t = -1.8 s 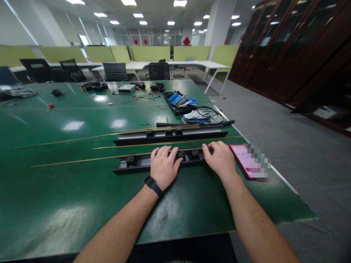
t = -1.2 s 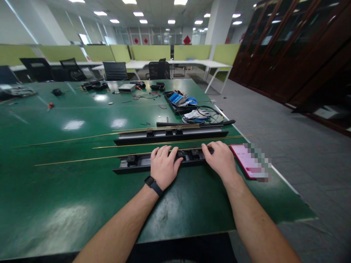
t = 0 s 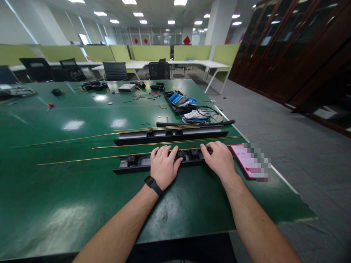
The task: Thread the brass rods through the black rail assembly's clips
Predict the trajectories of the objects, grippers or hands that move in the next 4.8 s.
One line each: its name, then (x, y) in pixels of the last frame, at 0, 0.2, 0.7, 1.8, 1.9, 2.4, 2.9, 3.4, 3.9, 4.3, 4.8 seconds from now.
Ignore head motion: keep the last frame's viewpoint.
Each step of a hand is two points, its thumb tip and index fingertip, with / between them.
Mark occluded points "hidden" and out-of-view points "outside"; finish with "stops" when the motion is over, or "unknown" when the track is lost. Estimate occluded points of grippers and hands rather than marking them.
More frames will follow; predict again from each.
long thin brass rod: (139, 154) (139, 154) (143, 154) (147, 153) (149, 153) (150, 153) (153, 153) stops

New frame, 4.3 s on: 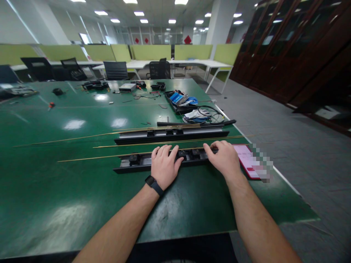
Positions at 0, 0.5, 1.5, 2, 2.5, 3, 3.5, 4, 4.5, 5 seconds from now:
long thin brass rod: (156, 152) (155, 152) (158, 151) (161, 151) (163, 151) (163, 151) (167, 151) (170, 150) stops

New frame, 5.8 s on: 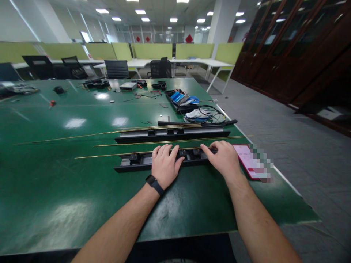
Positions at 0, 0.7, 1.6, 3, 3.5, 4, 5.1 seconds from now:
long thin brass rod: (172, 150) (174, 149) (178, 149) (185, 149) (187, 149) (187, 149) (193, 149)

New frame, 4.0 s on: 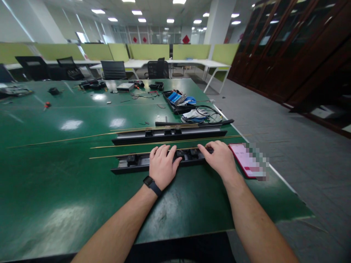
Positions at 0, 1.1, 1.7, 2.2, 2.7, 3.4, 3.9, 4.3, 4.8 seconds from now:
long thin brass rod: (184, 149) (189, 148) (189, 149) (189, 148) (193, 147) (195, 148) (195, 148) (198, 147) (202, 147)

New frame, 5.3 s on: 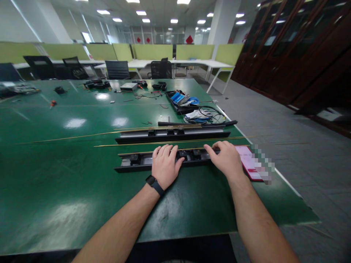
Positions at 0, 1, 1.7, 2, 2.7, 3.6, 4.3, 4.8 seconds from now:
long thin brass rod: (210, 148) (211, 147) (211, 148) (217, 148) (210, 148) (201, 148) (191, 149) (189, 149)
right hand: (206, 145)/(212, 150) (204, 145)/(209, 149) (204, 145)/(209, 149) (207, 145)/(212, 150) (201, 147)/(202, 148) (208, 144)/(208, 148) (204, 145)/(204, 148) (207, 144)/(206, 147)

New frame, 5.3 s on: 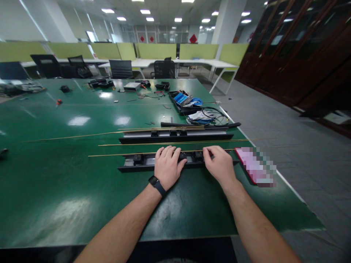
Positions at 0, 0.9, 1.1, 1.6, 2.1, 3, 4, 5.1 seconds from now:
long thin brass rod: (186, 151) (178, 152) (176, 152) (173, 152) (168, 151) (163, 151) (155, 152) (144, 152)
right hand: (206, 148)/(204, 151) (207, 147)/(206, 150) (206, 147)/(205, 151) (208, 146)/(207, 150) (204, 147)/(202, 150) (206, 146)/(204, 149) (205, 146)/(203, 150) (212, 144)/(210, 151)

